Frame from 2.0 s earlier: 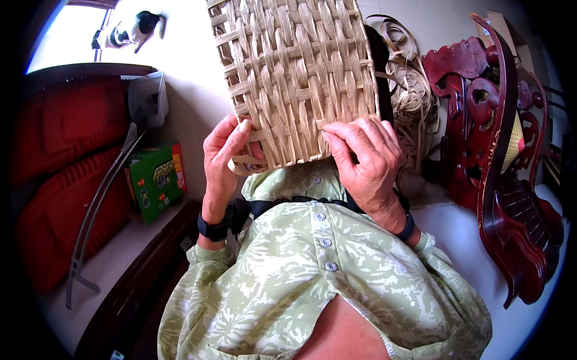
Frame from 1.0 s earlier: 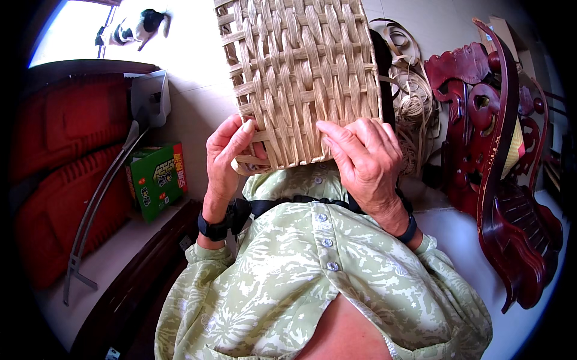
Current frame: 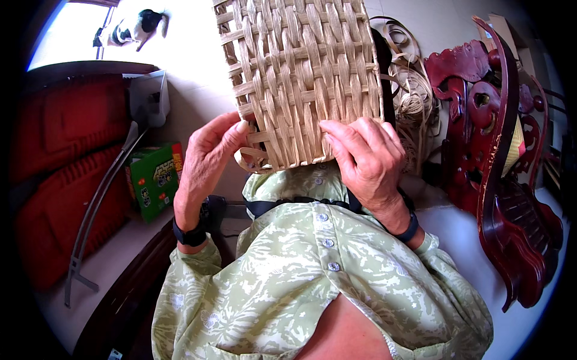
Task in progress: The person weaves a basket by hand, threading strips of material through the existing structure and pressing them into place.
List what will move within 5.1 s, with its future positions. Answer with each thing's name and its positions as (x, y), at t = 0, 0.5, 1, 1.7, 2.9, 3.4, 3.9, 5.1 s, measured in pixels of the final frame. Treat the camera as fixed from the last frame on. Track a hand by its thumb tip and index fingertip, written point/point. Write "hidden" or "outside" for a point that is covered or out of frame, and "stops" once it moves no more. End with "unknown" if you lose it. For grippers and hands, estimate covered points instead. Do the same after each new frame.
woven tan basket: (303, 79) (302, 79) (302, 85) (302, 86) (303, 87) (301, 76) (299, 79) (288, 87)
long tan weaving strip: (243, 160) (241, 161) (241, 159) (246, 161) hidden (251, 154) (266, 142) (237, 145)
left hand: (244, 123)/(254, 116) (228, 93)/(237, 78) (225, 115)/(238, 115) (223, 126)/(236, 125) (269, 133)/(269, 127) (235, 138)/(256, 129) (258, 151)/(260, 134) (229, 106)/(233, 102)
right hand: (335, 137)/(328, 124) (336, 143)/(330, 128) (339, 147)/(329, 130) (339, 145)/(330, 127) (327, 139)/(337, 136) (330, 137)/(339, 135) (331, 137)/(338, 134) (267, 150)/(270, 142)

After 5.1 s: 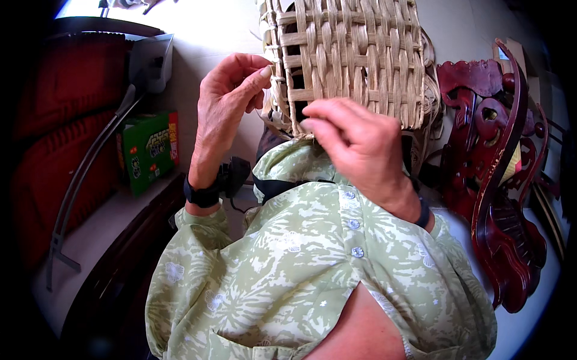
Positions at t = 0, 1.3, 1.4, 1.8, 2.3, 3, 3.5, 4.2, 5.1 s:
woven tan basket: (343, 63) (343, 72) (344, 73) (344, 76) (345, 75) (346, 75) (345, 75) (340, 69) (337, 73)
long tan weaving strip: (269, 115) (290, 145) (287, 146) (285, 139) (262, 121) (311, 123) (386, 108) (394, 143) (323, 61)
left hand: (268, 70)/(271, 67) (286, 125)/(288, 123) (285, 129)/(291, 122) (284, 132)/(284, 120) (282, 126)/(284, 115) (283, 98)/(280, 100) (303, 95)/(305, 108) (302, 104)/(304, 119) (297, 105)/(307, 114)
right hand: (311, 124)/(316, 116) (314, 141)/(320, 143) (314, 140)/(321, 144) (312, 138)/(320, 141) (311, 139)/(320, 140) (317, 137)/(320, 133) (466, 60)/(429, 51) unknown

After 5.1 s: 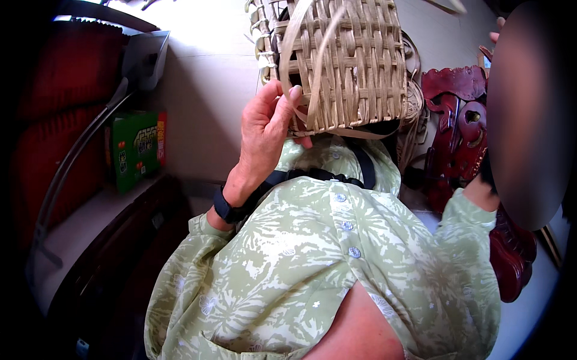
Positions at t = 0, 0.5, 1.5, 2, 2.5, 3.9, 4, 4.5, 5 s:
woven tan basket: (332, 63) (327, 59) (320, 54) (319, 61) (321, 60) (320, 61) (320, 62) (318, 49) (321, 34)
long tan weaving strip: (320, 49) (342, 61) (244, 73) (331, 91) (389, 67) (301, 34) (301, 34) (319, 35) (333, 32)
left hand: (294, 90)/(302, 100) (288, 90)/(300, 95) (303, 118)/(295, 100) (295, 109)/(304, 92) (301, 112)/(304, 96) (291, 98)/(307, 94) (290, 99)/(304, 98) (275, 85)/(275, 77) (285, 82)/(290, 82)
right hand: (503, 22)/(498, 24) (317, 106)/(307, 100) (284, 101)/(301, 89) (366, 33)/(358, 39) (498, 20)/(490, 14) (300, 78)/(302, 72) (300, 79)/(300, 72) (303, 86)/(316, 81) (307, 89)/(317, 82)

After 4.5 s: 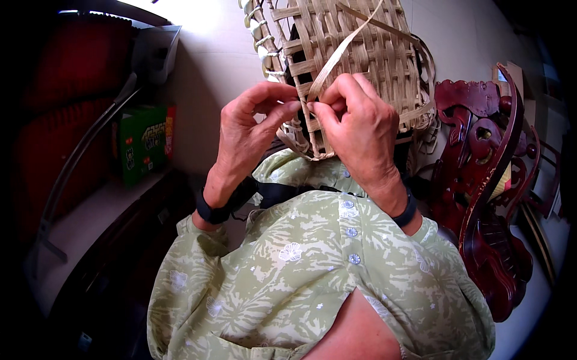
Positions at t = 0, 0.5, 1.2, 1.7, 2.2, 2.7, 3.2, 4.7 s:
woven tan basket: (338, 67) (342, 51) (341, 47) (338, 49) (331, 51) (332, 51) (332, 53) (349, 70)
long tan weaving strip: (341, 52) (355, 49) (373, 48) (418, 50) (423, 79) (412, 75) (413, 75) (454, 117)
left hand: (291, 103)/(291, 94) (302, 99)/(307, 99) (291, 72)/(289, 66) (294, 70)/(299, 69) (286, 80)/(293, 71) (272, 81)/(278, 95) (288, 90)/(290, 86) (335, 134)/(330, 123)
right hand: (320, 105)/(334, 102) (324, 109)/(335, 105) (319, 109)/(330, 87) (318, 98)/(327, 93) (318, 114)/(325, 104) (313, 106)/(328, 109) (314, 105)/(329, 110) (338, 124)/(352, 123)

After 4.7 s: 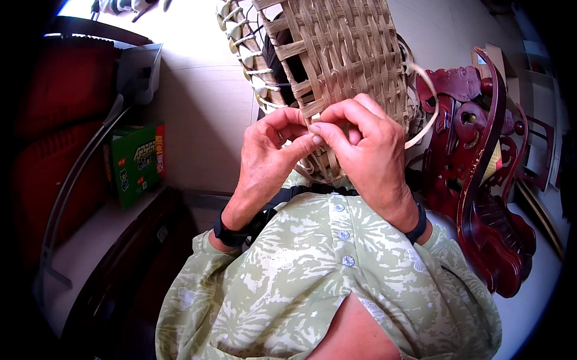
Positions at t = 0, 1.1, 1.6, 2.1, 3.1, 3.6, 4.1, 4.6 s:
woven tan basket: (326, 72) (326, 83) (320, 87) (320, 92) (327, 93) (326, 94) (331, 84) (327, 82)
long tan weaving strip: (433, 103) (316, 91) (354, 54) (315, 74) (398, 67) (379, 67) (418, 66) (340, 91)
left hand: (319, 135)/(313, 125) (317, 136)/(310, 119) (313, 133)/(307, 118) (307, 124)/(308, 120) (308, 106)/(306, 116) (304, 106)/(305, 114) (318, 100)/(317, 106) (298, 93)/(303, 93)
right hand: (321, 125)/(334, 122) (313, 126)/(320, 108) (318, 114)/(314, 102) (344, 97)/(332, 66) (504, 71)/(509, 71) (439, 42)/(436, 53) (530, 46)/(526, 43) (338, 70)/(332, 48)

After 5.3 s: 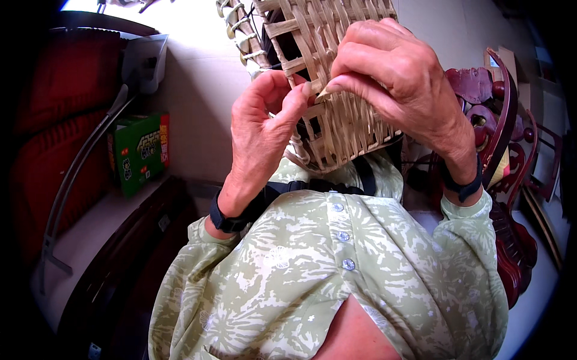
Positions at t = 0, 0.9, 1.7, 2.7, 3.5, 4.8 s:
woven tan basket: (323, 76) (315, 65) (313, 71) (303, 48) (295, 64) (302, 60)
long tan weaving strip: (325, 93) (311, 73) (325, 73) (302, 55) (308, 68) (292, 158)
left hand: (304, 87)/(303, 84) (291, 77)/(282, 63) (294, 74)/(282, 61) (274, 74)/(288, 68) (270, 67)/(282, 63) (270, 72)/(278, 59)
right hand: (336, 69)/(350, 63) (326, 74)/(340, 77) (348, 84)/(360, 94) (307, 50)/(318, 53) (307, 17)/(317, 16) (292, 55)/(285, 40)

